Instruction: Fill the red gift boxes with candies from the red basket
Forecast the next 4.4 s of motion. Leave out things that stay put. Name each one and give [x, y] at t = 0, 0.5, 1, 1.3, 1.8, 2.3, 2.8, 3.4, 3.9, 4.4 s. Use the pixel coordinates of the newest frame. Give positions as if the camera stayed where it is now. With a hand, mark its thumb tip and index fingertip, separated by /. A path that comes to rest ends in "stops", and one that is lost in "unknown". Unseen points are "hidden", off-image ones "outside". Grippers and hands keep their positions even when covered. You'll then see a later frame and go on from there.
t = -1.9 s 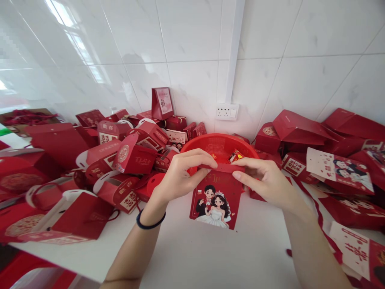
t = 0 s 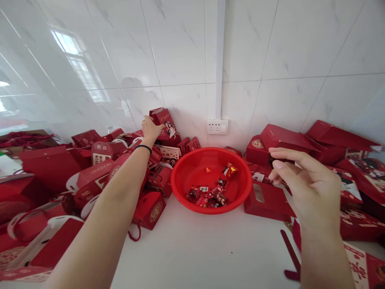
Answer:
plain red gift box with oval window: [269, 201] [269, 201] [269, 201] [269, 201] [269, 201] [269, 201] [269, 201] [269, 201] [269, 201] [278, 211]
bunch of dark red ribbon strips: [294, 255] [294, 255] [294, 255] [294, 255] [294, 255] [303, 257] [301, 241] [365, 224] [328, 223] [309, 213]
single dark red handle strip: hidden hidden hidden outside outside outside outside outside [310, 228] hidden
left hand: [163, 126]/[154, 120] [169, 131]/[164, 128] [174, 128]/[173, 124] [215, 165]/[215, 161] [239, 215]/[242, 214] outside outside [316, 285]/outside [288, 218]/[295, 210] [272, 216]/[278, 215]
right hand: [273, 161]/[273, 154] [285, 158]/[285, 150] [335, 158]/[344, 156] [371, 165]/[376, 156] outside [306, 282]/[294, 245] [306, 250]/[293, 235] [367, 230]/[372, 214] [332, 215]/[328, 207] [302, 209]/[307, 222]

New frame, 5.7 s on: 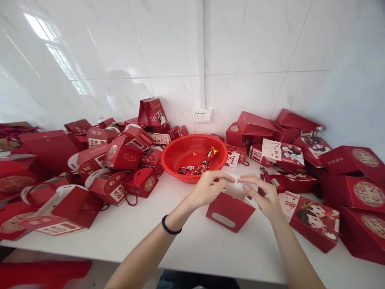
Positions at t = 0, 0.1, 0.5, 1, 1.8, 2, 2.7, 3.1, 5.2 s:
plain red gift box with oval window: [231, 207] [230, 207] [214, 198] [196, 194] [195, 197] stops
left hand: [223, 184]/[236, 185] [225, 184]/[233, 183] [210, 181]/[213, 177] [189, 179]/[193, 176] [188, 176]/[190, 163] [190, 178]/[191, 171] [201, 157]/[202, 150] [187, 147]/[191, 146] unknown
right hand: [245, 184]/[238, 183] [243, 185]/[237, 182] [243, 181]/[236, 176] [237, 180]/[234, 183] [223, 183]/[229, 197] [223, 186]/[230, 198] [225, 190]/[229, 200] [230, 186]/[235, 197] unknown

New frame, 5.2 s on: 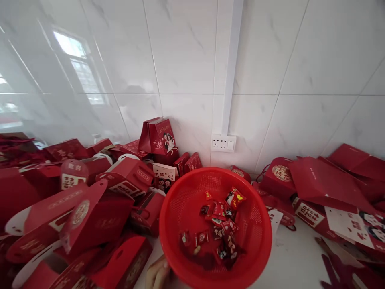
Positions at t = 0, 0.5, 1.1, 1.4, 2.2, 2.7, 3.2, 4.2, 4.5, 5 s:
handful of red wrapped candies: hidden hidden hidden hidden hidden hidden [235, 219] [234, 212] [238, 214] [243, 205]

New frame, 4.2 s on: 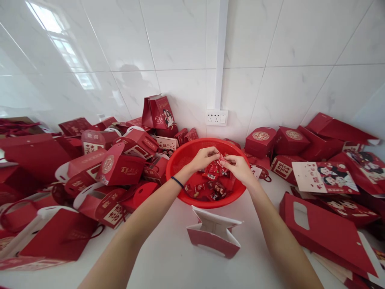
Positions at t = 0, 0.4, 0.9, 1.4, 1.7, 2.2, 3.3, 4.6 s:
handful of red wrapped candies: [221, 165] [223, 164] [228, 158] [226, 158] [227, 158] [224, 161] [242, 151] [225, 161]
left hand: [220, 156]/[218, 158] [222, 156]/[219, 158] [211, 176]/[217, 177] [207, 176]/[212, 171] [214, 166]/[217, 159] [220, 155]/[222, 151] [211, 196]/[215, 199] [211, 156]/[214, 157]
right hand: [219, 162]/[219, 163] [219, 159]/[223, 164] [227, 155]/[230, 155] [225, 157]/[225, 156] [225, 155]/[227, 155] [221, 159]/[224, 159] [241, 144]/[242, 145] [222, 157]/[223, 158]

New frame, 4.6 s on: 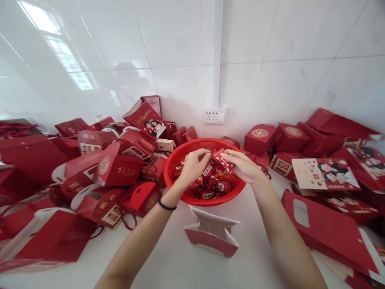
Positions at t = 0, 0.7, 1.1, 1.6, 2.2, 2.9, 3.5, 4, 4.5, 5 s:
plain red gift box with oval window: [212, 233] [212, 233] [212, 233] [212, 233] [212, 233] [212, 233] [215, 224] [218, 231] [215, 225] [216, 226]
handful of red wrapped candies: [223, 160] [232, 158] [229, 159] [232, 160] [232, 161] [225, 164] [239, 195] [238, 217] [231, 197] [225, 193]
left hand: [209, 154]/[213, 156] [197, 180]/[198, 184] [201, 183]/[204, 175] [179, 176]/[191, 172] [194, 182]/[200, 173] [201, 163]/[200, 152] [206, 220]/[215, 209] [210, 244]/[216, 215] [203, 228]/[214, 206] [203, 226]/[214, 205]
right hand: [220, 155]/[221, 156] [226, 145]/[226, 153] [223, 150]/[225, 157] [224, 152]/[225, 155] [224, 154]/[226, 158] [214, 162]/[214, 156] [229, 203]/[222, 193] [233, 214]/[208, 212] [222, 199]/[205, 199] [212, 199]/[201, 197]

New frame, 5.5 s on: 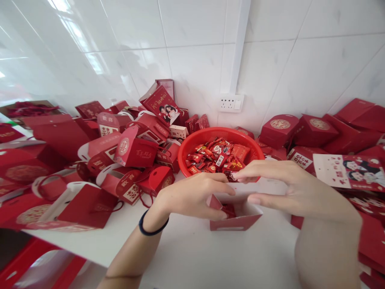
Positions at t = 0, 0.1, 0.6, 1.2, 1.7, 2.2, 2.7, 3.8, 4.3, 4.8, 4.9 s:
plain red gift box with oval window: [235, 211] [238, 213] [241, 216] [247, 212] [247, 213] [242, 206] [255, 190] [158, 96] [133, 71] [153, 81] [154, 80]
handful of red wrapped candies: [229, 211] [229, 211] hidden hidden hidden [242, 222] [254, 210] hidden hidden hidden hidden
left hand: [222, 213]/[237, 204] [227, 215]/[242, 207] [230, 204]/[243, 213] [234, 199]/[240, 203] [238, 202]/[244, 209] [230, 194]/[247, 190] [229, 169]/[218, 180] unknown
right hand: [245, 198]/[233, 181] [251, 206]/[239, 177] [253, 211]/[249, 206] [254, 216]/[254, 207] [254, 204]/[251, 204] [252, 192]/[253, 200] [257, 159]/[252, 160] [290, 127]/[289, 119] [292, 134]/[291, 128] [289, 135]/[285, 136] [292, 134]/[287, 137]

